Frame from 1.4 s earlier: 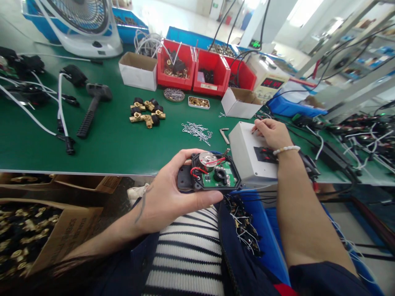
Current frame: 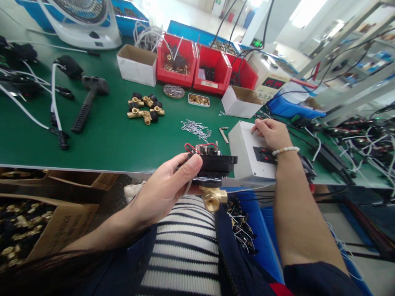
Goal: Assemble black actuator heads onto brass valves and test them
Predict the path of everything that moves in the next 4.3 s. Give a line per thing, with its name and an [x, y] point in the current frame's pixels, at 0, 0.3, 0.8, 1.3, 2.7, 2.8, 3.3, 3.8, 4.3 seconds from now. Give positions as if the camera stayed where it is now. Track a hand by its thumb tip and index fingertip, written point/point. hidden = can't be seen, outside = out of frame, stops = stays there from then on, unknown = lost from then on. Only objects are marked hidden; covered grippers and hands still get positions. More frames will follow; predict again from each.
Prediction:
black actuator assembled on brass valve: [209, 172] [208, 171] [207, 168] [206, 172] [204, 169] [204, 169] [205, 169] [204, 169] [174, 173]
left hand: [202, 151]/[216, 154] [203, 150]/[215, 151] [193, 148]/[214, 157] [198, 150]/[216, 165] [194, 148]/[218, 154] [195, 148]/[218, 153] [184, 149]/[215, 162] [187, 148]/[214, 164] [188, 162]/[207, 165]
right hand: [253, 118]/[253, 130] [252, 118]/[253, 130] [256, 112]/[252, 131] [255, 116]/[252, 127] [255, 118]/[251, 127] [255, 118]/[251, 127] [256, 119]/[252, 127] [253, 118]/[251, 127] [248, 127]/[249, 128]

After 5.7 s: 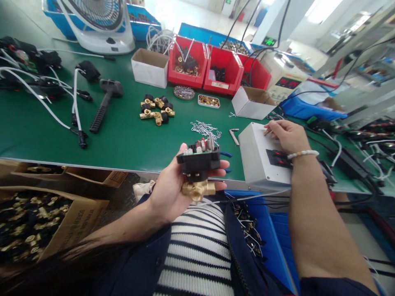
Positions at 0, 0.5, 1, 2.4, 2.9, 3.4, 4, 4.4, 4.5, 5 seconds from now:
black actuator assembled on brass valve: [199, 169] [209, 164] [218, 172] [248, 183] hidden hidden hidden hidden hidden hidden
black actuator head with white cable: [89, 71] [89, 71] [89, 71] [89, 71] [89, 71] [89, 71] [89, 71] [89, 71] [89, 71] [81, 94]
left hand: [191, 151]/[219, 153] [208, 155]/[206, 146] [213, 151]/[215, 156] [241, 188]/[239, 171] unknown
right hand: [268, 122]/[264, 129] [304, 114]/[296, 119] [221, 196]/[215, 189] outside [301, 226]/[299, 227] [268, 230]/[268, 229] [229, 188]/[222, 188] unknown

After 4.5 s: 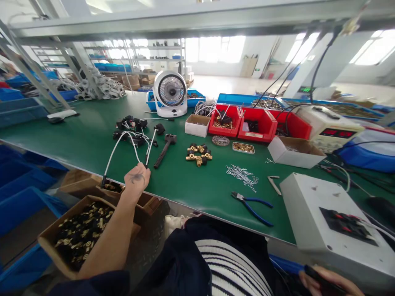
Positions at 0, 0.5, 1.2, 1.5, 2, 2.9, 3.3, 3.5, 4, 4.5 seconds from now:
black actuator head with white cable: [160, 129] [159, 147] [172, 175] [178, 178] [163, 170] [200, 172] [267, 216] [274, 231] [273, 254] [265, 245]
white test cable with black connector: hidden outside outside outside [314, 279] stops
left hand: [150, 165]/[147, 165] [194, 177]/[193, 172] [258, 245]/[256, 240] [259, 247]/[258, 245] [195, 175]/[188, 166] [202, 183]/[191, 156] [255, 228]/[280, 213] [261, 256]/[276, 225] [245, 239]/[252, 237] [248, 241]/[250, 244]

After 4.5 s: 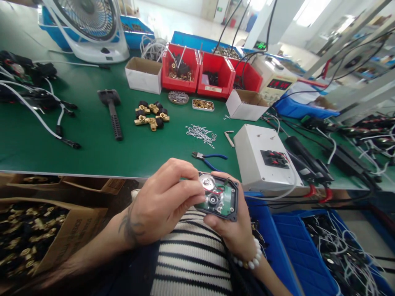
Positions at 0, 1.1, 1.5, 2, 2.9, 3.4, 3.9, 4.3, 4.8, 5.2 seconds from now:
black actuator head with white cable: [216, 196] [181, 166] stops
brass valve with black collar: [156, 123] [194, 171] [210, 188] [208, 191] [197, 184] [199, 194] [196, 180] [192, 179] [190, 182] [189, 183]
blue-handled cutting pliers: [206, 160] [206, 160] [206, 160] [206, 160] [225, 154] [254, 162] [251, 202] [221, 198] [216, 196] [213, 193]
left hand: [201, 195]/[203, 197] [207, 184]/[193, 158] [221, 202]/[211, 172] [222, 209]/[222, 183] [196, 182]/[212, 168] [204, 199]/[210, 187] [205, 195]/[208, 162] [208, 198]/[204, 161] [213, 197]/[202, 170] [211, 192]/[200, 171]
right hand: [202, 221]/[216, 175] [191, 196]/[205, 165] [211, 202]/[200, 183] [212, 200]/[201, 185] [237, 166]/[227, 174] [276, 178]/[260, 202] [237, 201]/[217, 186] [219, 190]/[202, 220] [215, 193]/[196, 226] [214, 190]/[200, 225]

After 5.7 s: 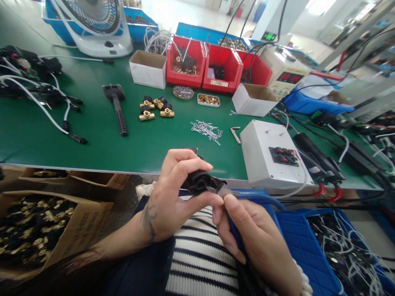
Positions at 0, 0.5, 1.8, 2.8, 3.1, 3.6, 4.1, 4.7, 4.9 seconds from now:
black actuator head with white cable: [189, 156] [189, 156] [190, 162] [195, 148] [208, 158] [223, 151] [220, 164] [196, 153] [196, 153]
brass valve with black collar: [199, 183] [193, 184] [207, 171] [203, 184] [208, 190] [218, 178] [222, 188] [201, 166] [201, 166]
blue-handled cutting pliers: [226, 195] [222, 189] [222, 164] stops
left hand: [224, 197]/[212, 168] [219, 192]/[207, 175] [174, 143]/[184, 159] [180, 141]/[195, 123] [200, 159]/[213, 124] [221, 192]/[217, 136] [223, 200]/[215, 156] [203, 172]/[193, 146] [203, 172]/[193, 146]
right hand: [222, 192]/[214, 227] [221, 188]/[209, 220] [213, 179]/[202, 168] [208, 194]/[206, 170] [214, 193]/[207, 173] [229, 177]/[224, 165] [246, 160]/[220, 152] [213, 143]/[215, 144] [208, 143]/[213, 144]

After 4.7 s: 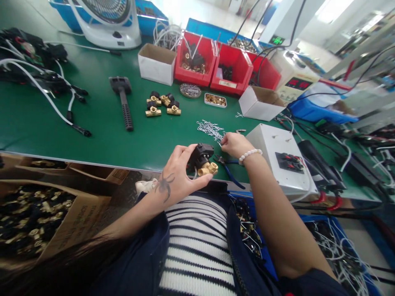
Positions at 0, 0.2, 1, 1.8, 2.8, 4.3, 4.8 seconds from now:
black actuator head with white cable: [202, 154] [201, 153] [206, 156] [208, 162] [200, 154] [203, 154] [202, 157]
brass valve with black collar: [207, 168] [206, 167] [212, 178] [215, 188] [204, 169] [205, 171] [205, 172]
blue-handled cutting pliers: [228, 167] [228, 167] [228, 167] hidden [225, 167] [302, 131] [327, 141]
small metal cotter pin: hidden [220, 146] [219, 162] [213, 171] [205, 161] stops
left hand: [208, 174]/[200, 146] [208, 173]/[199, 147] [212, 185]/[202, 145] [215, 193]/[208, 150] [207, 176]/[200, 145] [206, 178]/[204, 146] [206, 178]/[204, 146]
right hand: [217, 145]/[220, 145] [213, 144]/[217, 145] [230, 158]/[225, 158] [223, 165]/[218, 167] [223, 183]/[228, 164] [260, 151]/[263, 144] [260, 152]/[262, 141]

